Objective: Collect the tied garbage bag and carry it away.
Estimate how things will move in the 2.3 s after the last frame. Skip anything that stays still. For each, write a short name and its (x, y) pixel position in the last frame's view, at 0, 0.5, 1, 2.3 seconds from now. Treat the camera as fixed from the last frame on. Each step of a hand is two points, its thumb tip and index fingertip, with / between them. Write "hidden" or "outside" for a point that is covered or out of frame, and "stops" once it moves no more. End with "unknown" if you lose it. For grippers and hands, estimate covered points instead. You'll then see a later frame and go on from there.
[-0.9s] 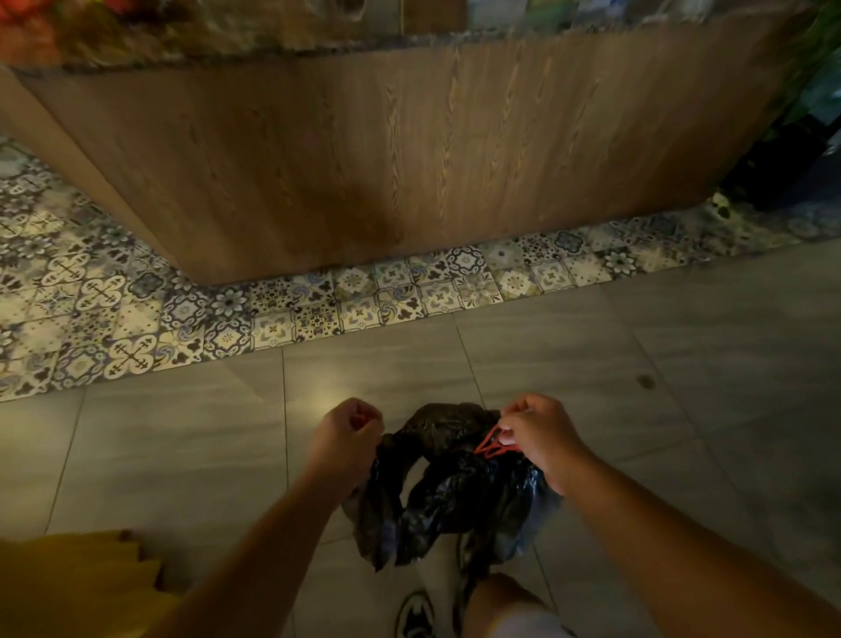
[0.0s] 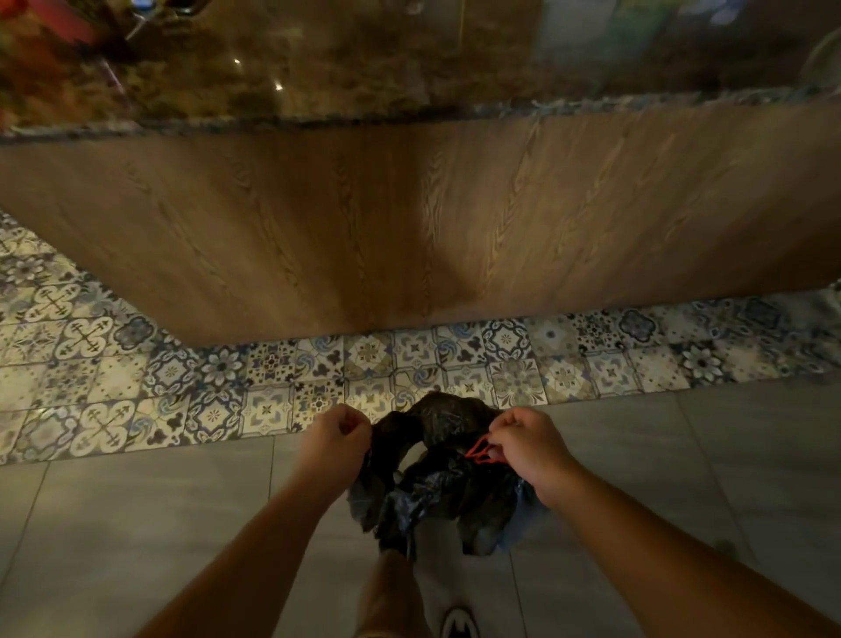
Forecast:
black garbage bag with red drawstrings: (444, 474) (424, 329) (425, 295) (434, 301)
left hand: (365, 420)/(371, 422) (384, 299)/(384, 306) (386, 288)/(389, 293) (396, 299)/(398, 300)
right hand: (496, 429)/(490, 427) (468, 309)/(463, 310) (463, 289)/(455, 290) (469, 308)/(473, 300)

